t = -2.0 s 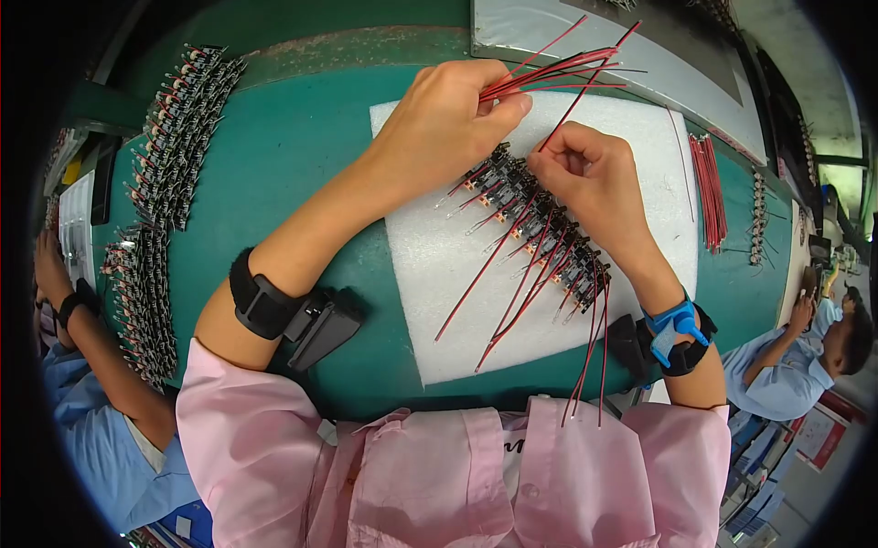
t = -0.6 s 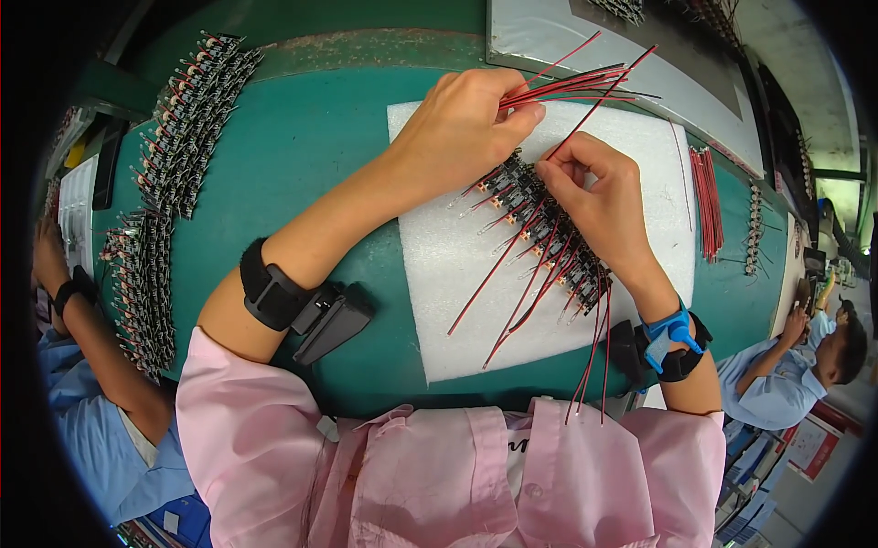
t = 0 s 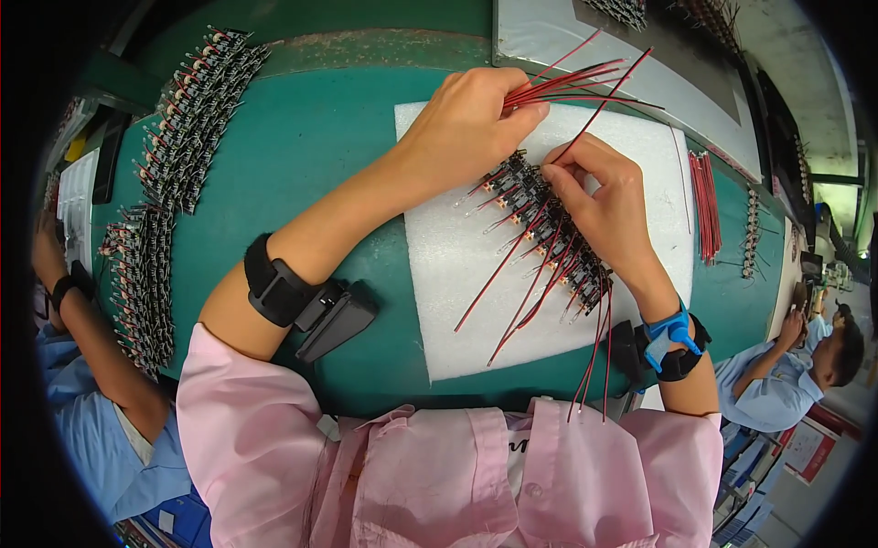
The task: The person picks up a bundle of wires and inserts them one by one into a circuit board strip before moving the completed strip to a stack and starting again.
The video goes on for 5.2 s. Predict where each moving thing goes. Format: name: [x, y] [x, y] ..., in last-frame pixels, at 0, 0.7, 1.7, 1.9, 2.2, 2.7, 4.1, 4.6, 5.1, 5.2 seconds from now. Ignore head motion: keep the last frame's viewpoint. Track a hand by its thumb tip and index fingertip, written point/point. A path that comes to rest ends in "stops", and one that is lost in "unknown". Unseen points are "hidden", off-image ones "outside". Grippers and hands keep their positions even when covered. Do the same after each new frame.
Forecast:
bundle of red and black wires: [556, 86] [550, 79] [537, 99] [536, 101] [535, 102] [534, 101] [492, 23] [524, 2] [558, 36] [558, 35]
single red and black wire: [601, 105] [598, 103] [589, 95] [586, 92] [579, 90] [586, 89] [486, 266] stops
single red and black wire: hidden hidden hidden hidden hidden hidden hidden [607, 36] [589, 73] [590, 71]
left hand: [544, 110]/[514, 119] [541, 104]/[515, 112] [510, 163]/[483, 122] [510, 165]/[483, 123] [508, 164]/[481, 123] [509, 164]/[481, 122] [521, 11]/[551, 50] [551, 36]/[559, 75] [582, 90]/[555, 95] [583, 92]/[557, 95]
right hand: [553, 173]/[556, 169] [552, 173]/[556, 170] [550, 170]/[559, 171] [552, 169]/[559, 169] [549, 170]/[558, 169] [546, 168]/[559, 170] [568, 163]/[563, 160] [586, 111]/[576, 128] [552, 130]/[550, 135] [554, 124]/[548, 130]

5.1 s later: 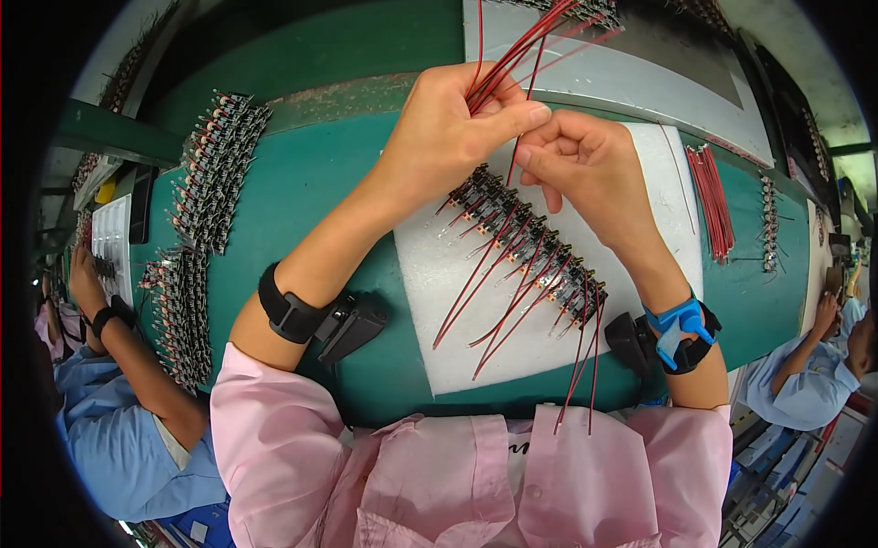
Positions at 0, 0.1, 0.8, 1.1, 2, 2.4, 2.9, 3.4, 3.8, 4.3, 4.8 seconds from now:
bundle of red and black wires: [508, 62] [507, 61] [514, 113] [533, 143] [494, 99] [495, 96] [448, 82] [447, 49] [506, 85] [528, 111] [494, 101]
single red and black wire: [530, 96] [528, 94] [573, 72] [577, 91] [559, 105] [556, 109] [458, 266] stops
single red and black wire: hidden hidden hidden hidden hidden hidden hidden [553, 56] [555, 97] [592, 77] [555, 88]
left hand: [539, 110]/[517, 119] [540, 112]/[518, 119] [525, 159]/[513, 158] [518, 169]/[499, 167] [502, 141]/[473, 156] [503, 138]/[478, 148] [470, 71]/[506, 96] [470, 51]/[506, 72] [520, 134]/[508, 145] [501, 147]/[488, 148] [479, 141]/[468, 144]
right hand: [520, 153]/[522, 158] [519, 148]/[517, 154] [536, 140]/[534, 149] [532, 154]/[529, 159] [529, 178]/[530, 181] [527, 181]/[532, 183] [522, 174]/[525, 171] [529, 130]/[531, 144] [530, 112]/[531, 123] [517, 137]/[520, 141] [514, 160]/[516, 160]

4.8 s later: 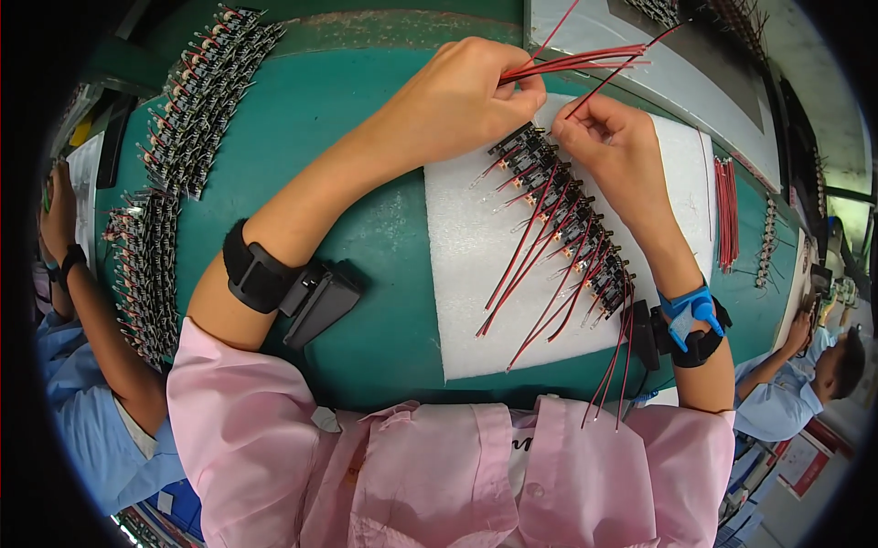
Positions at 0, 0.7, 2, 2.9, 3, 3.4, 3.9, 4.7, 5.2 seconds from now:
bundle of red and black wires: [560, 64] [561, 66] [546, 34] [553, 37] [555, 36] [511, 1] [515, 12] [505, 78] [636, 115]
black circuit board strip: [571, 214] [571, 214] [571, 214] [571, 214] [571, 214] [571, 214] [571, 214] [579, 212] [670, 252]
single red and black wire: [620, 68] [614, 66] [624, 85] [616, 86] [619, 89] [605, 104] [479, 172] hidden hidden
left hand: [535, 102]/[516, 103] [535, 98]/[515, 100] [534, 68]/[516, 75] [537, 69]/[522, 77] [538, 70]/[524, 76] [535, 41]/[521, 50] [533, 56]/[512, 59] [501, 131]/[480, 130] [646, 189]/[617, 188]
right hand: [559, 131]/[560, 131] [559, 132]/[566, 138] [567, 137]/[575, 141] [568, 138]/[571, 137] [567, 139]/[571, 135] [567, 145]/[570, 138] [591, 140]/[597, 134] [630, 292]/[621, 298] [705, 338]/[701, 338]

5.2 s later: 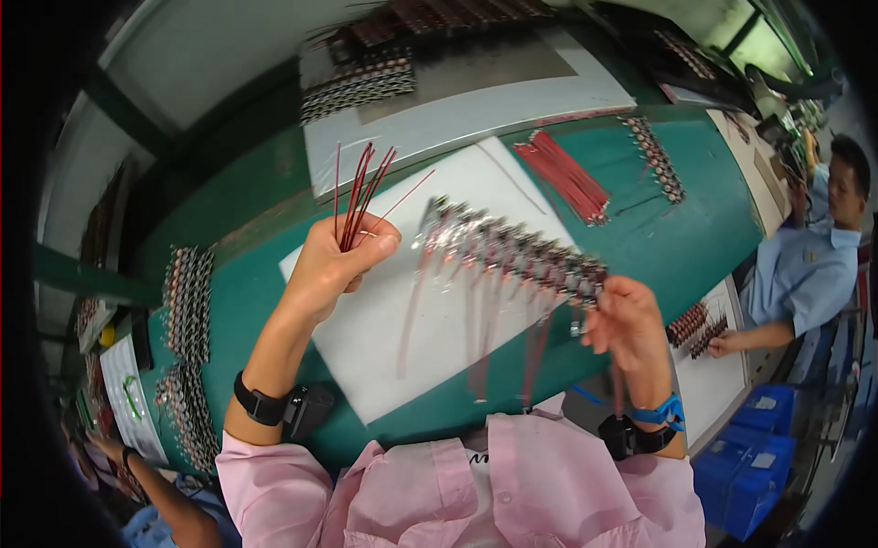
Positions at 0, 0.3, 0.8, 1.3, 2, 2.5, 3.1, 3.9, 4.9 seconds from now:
bundle of red and black wires: [357, 205] [381, 184] [336, 223] [283, 189] [317, 74] [279, 165] [392, 346] [341, 154] [389, 193]
black circuit board strip: [514, 253] [716, 178] [683, 158] [678, 150] [678, 150] hidden hidden hidden hidden
black circuit board strip: [359, 99] [359, 99] [359, 99] [359, 99] [375, 95] [371, 150] [399, 283] [405, 294] [405, 294]
single red and black wire: hidden hidden hidden hidden hidden hidden hidden [359, 131] [407, 131]
left hand: [395, 240]/[387, 251] [408, 206]/[401, 228] [358, 238]/[352, 258] [294, 201]/[284, 238] [318, 96]/[309, 97] [302, 196]/[295, 213] [417, 374]/[434, 379] [357, 162]/[394, 178] [379, 212]/[375, 214]
right hand: [606, 297]/[603, 300] [750, 241]/[740, 237] [713, 197]/[706, 195] [704, 169]/[702, 181] [438, 60]/[438, 63] [450, 87]/[450, 97] [380, 203]/[372, 204] [366, 218]/[372, 225] [387, 204]/[389, 200]

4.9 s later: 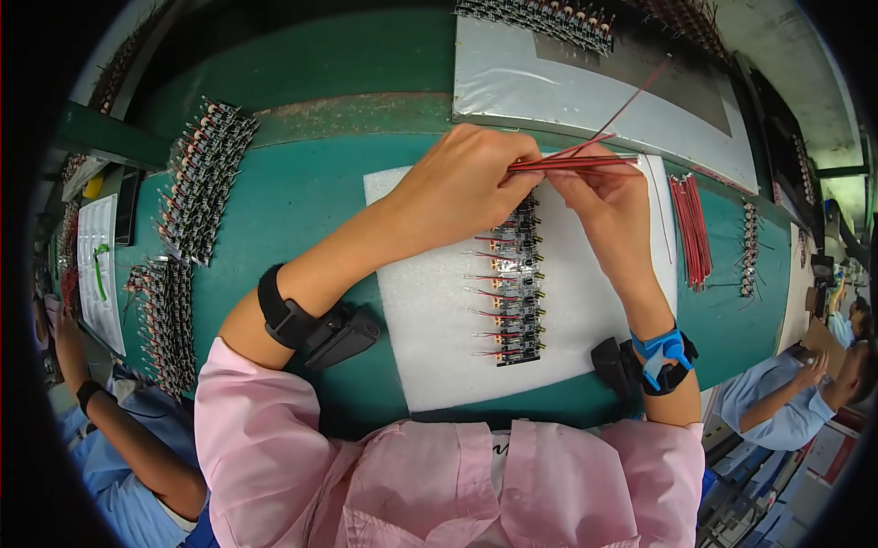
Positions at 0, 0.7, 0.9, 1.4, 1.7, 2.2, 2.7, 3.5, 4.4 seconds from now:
bundle of red and black wires: [562, 163] [526, 157] [500, 160] [413, 198] [441, 221] [500, 419] [500, 417] [495, 411] [584, 238]
black circuit board strip: [516, 278] [516, 271] [514, 274] [477, 294] [476, 301] [477, 291] stops
single red and black wire: [620, 111] [629, 172] [648, 220] [643, 338] [634, 329] [634, 317] [621, 321] [605, 302] [505, 408]
left hand: [541, 178]/[528, 174] [504, 175]/[479, 167] [479, 180]/[451, 176] [411, 224]/[385, 231] [413, 253]/[382, 258] [483, 386]/[471, 367] [487, 386]/[471, 367] [480, 381]/[470, 363] [602, 259]/[610, 279]
right hand: [551, 173]/[549, 165] [580, 219]/[585, 230] [597, 263]/[602, 273] [578, 351]/[582, 350] [573, 339]/[577, 338] [565, 334]/[573, 332] [567, 334]/[573, 332] [559, 332]/[565, 333] [574, 344]/[575, 331]

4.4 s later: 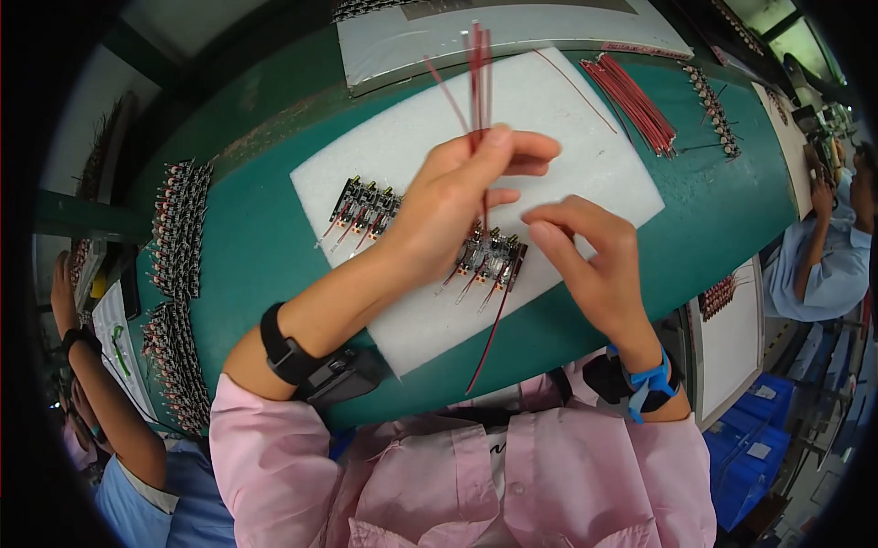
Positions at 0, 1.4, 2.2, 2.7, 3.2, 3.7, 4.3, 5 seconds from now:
bundle of red and black wires: [480, 116] [365, 58] [562, 203] [560, 214] [444, 162] [487, 320] [367, 115] [462, 117]
single red and black wire: hidden [584, 162] [595, 165] [578, 180] [573, 169] [572, 159] [555, 202] [497, 335]
left hand: [499, 121]/[540, 151] [447, 63]/[462, 113] [522, 229]/[520, 218] [507, 231]/[501, 222] [485, 181]/[474, 221] [466, 272]/[454, 264] [395, 135]/[411, 174] [493, 122]/[531, 142]
right hand: [540, 237]/[532, 221] [580, 232]/[584, 242] [550, 209]/[548, 206] [534, 224]/[533, 216] [532, 230]/[538, 227] [531, 228]/[535, 225] [526, 242]/[522, 230] [526, 210]/[523, 214]

